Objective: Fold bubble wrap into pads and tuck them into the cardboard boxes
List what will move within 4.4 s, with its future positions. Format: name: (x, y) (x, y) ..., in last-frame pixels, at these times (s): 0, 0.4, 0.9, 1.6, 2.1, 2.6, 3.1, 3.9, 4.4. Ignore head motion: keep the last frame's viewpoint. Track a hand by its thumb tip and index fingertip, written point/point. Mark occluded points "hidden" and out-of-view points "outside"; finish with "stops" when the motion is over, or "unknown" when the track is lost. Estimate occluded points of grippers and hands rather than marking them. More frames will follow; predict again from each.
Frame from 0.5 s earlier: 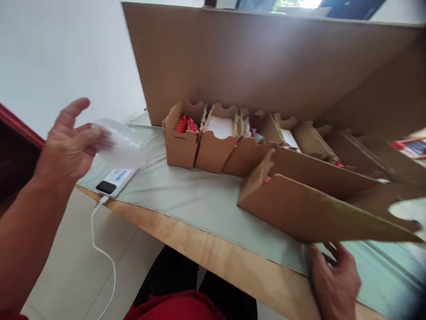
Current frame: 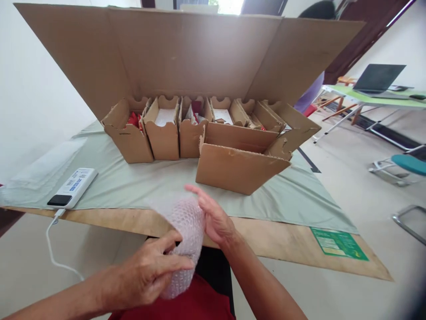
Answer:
clear bubble wrap sheet: (182, 236) (236, 225) (204, 212) (214, 227) (211, 226) (211, 226) (213, 224) (209, 220) (210, 219)
cardboard box with red and white snack packets: (240, 160) (240, 160) (240, 160) (240, 160) (236, 158) (261, 155) stops
left hand: (165, 261)/(201, 262) (157, 217)/(166, 226) (183, 215)/(186, 214) (181, 196)/(180, 199) (209, 179)/(204, 159) unknown
right hand: (195, 193)/(182, 186) (241, 239)/(246, 222) (244, 234)/(238, 228) (267, 208)/(263, 211) (253, 190)/(258, 177) (279, 185)/(285, 176) (248, 224)/(246, 210) (237, 233)/(232, 214) (265, 263)/(265, 238)

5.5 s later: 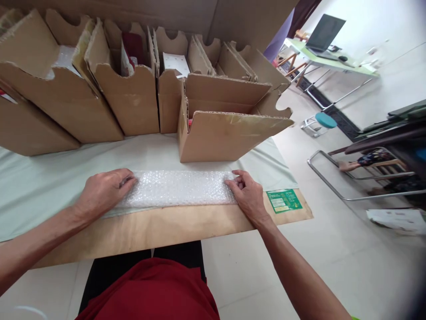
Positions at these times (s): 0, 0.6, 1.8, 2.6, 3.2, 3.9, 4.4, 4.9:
clear bubble wrap sheet: (181, 188) (172, 199) (149, 180) (155, 182) (153, 191) (157, 190) (192, 213) (291, 90)
left hand: (131, 179)/(130, 181) (114, 168)/(114, 169) (133, 216)/(143, 204) (133, 199)/(136, 184) (138, 189)/(139, 178) (149, 213)/(152, 189) (178, 222)/(185, 209) (210, 142)/(218, 146)
right hand: (228, 180)/(230, 173) (224, 213)/(220, 199) (158, 202)/(156, 187) (159, 192)/(157, 185) (157, 190)/(157, 181) (160, 198)/(165, 191) (208, 215)/(204, 215) (298, 82)/(306, 90)

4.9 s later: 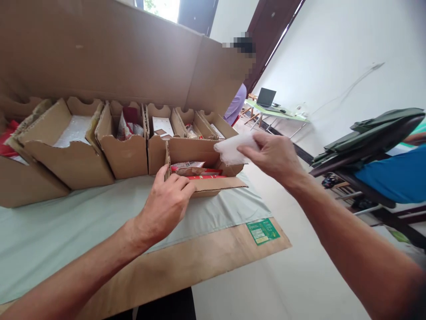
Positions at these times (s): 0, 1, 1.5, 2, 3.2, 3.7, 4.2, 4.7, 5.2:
clear bubble wrap sheet: (236, 148) hidden hidden hidden (134, 238) outside hidden hidden hidden
cardboard box with red and white snack packets: (202, 171) (201, 170) (199, 173) (173, 193) (110, 252) hidden outside outside outside
left hand: (186, 186)/(193, 188) (169, 190)/(163, 163) (190, 197)/(162, 162) (132, 231)/(118, 201) (25, 301)/(17, 270) unknown
right hand: (238, 145)/(245, 149) (249, 163)/(244, 155) unknown

